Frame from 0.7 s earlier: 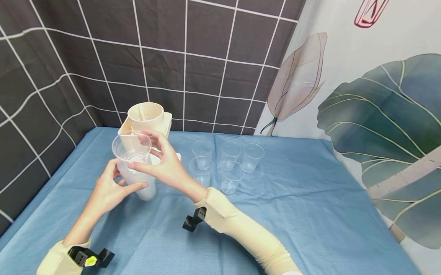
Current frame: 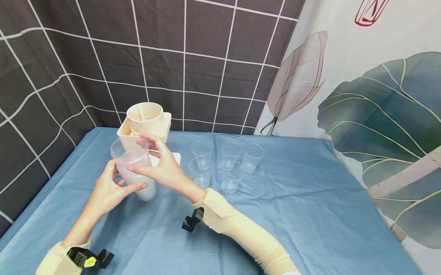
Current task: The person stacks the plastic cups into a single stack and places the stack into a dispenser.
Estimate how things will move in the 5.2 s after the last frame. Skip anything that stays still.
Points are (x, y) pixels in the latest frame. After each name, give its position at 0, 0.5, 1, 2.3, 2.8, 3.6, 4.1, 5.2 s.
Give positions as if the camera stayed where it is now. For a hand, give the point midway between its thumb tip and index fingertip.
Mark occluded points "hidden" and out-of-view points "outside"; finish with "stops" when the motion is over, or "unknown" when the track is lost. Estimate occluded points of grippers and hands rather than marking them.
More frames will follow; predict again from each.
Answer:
clear plastic cup: (132, 157) (133, 161) (134, 164) stops
right hand: (137, 151) (137, 153) (137, 155) (137, 157) (137, 159) (142, 160) (151, 160) (179, 157)

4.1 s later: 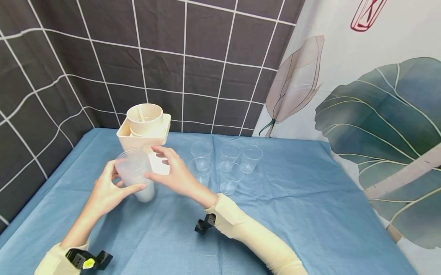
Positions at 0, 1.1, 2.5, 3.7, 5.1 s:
right hand: (150, 161) (179, 158) (210, 154) (245, 149) (263, 151)

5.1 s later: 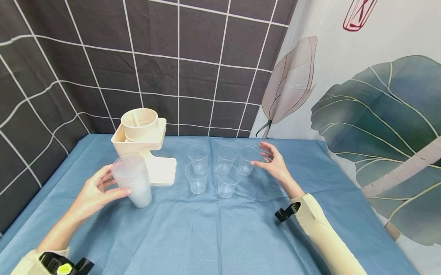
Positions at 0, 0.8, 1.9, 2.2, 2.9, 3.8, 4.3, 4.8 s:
clear plastic cup: (247, 160) (247, 160) (247, 160) (247, 160) (251, 158) (250, 152) (249, 148) (244, 146)
right hand: (260, 152) (256, 156) (254, 155) (254, 155) (257, 150) (254, 146) (252, 144) (247, 141)

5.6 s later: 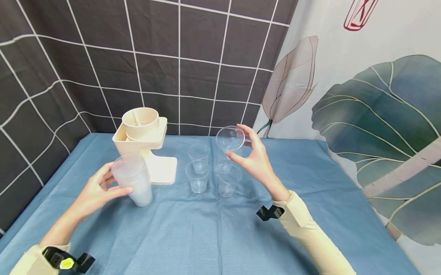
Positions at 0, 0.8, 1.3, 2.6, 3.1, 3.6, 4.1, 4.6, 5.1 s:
clear plastic cup: (231, 143) (214, 145) (205, 147) (181, 147) (171, 145) (161, 147) (152, 148) (141, 148) (131, 149)
right hand: (234, 139) (217, 141) (208, 143) (183, 142) (174, 142) (164, 143) (154, 145) (143, 145) (135, 146)

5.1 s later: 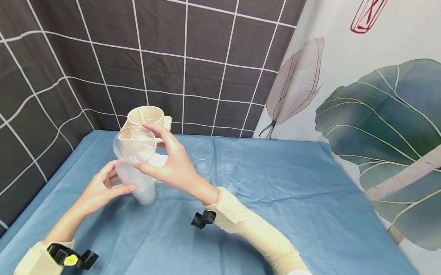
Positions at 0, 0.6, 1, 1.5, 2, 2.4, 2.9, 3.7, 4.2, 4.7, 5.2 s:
clear plastic cup: (137, 147) (131, 152) (130, 153) (130, 155) (130, 158) (131, 162) (132, 165) (134, 168) stops
right hand: (141, 144) (133, 148) (132, 149) (133, 150) (133, 153) (133, 156) (133, 158) (134, 159) (135, 161) (136, 161) (142, 162)

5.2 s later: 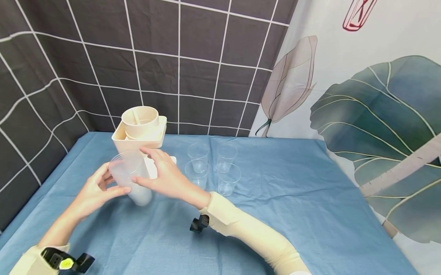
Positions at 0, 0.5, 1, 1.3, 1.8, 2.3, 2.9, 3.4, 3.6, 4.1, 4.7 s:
right hand: (137, 163) (149, 165) (166, 163) (172, 162) (187, 160) (202, 157) (220, 157) (233, 161) (236, 164) (237, 169) (234, 174)

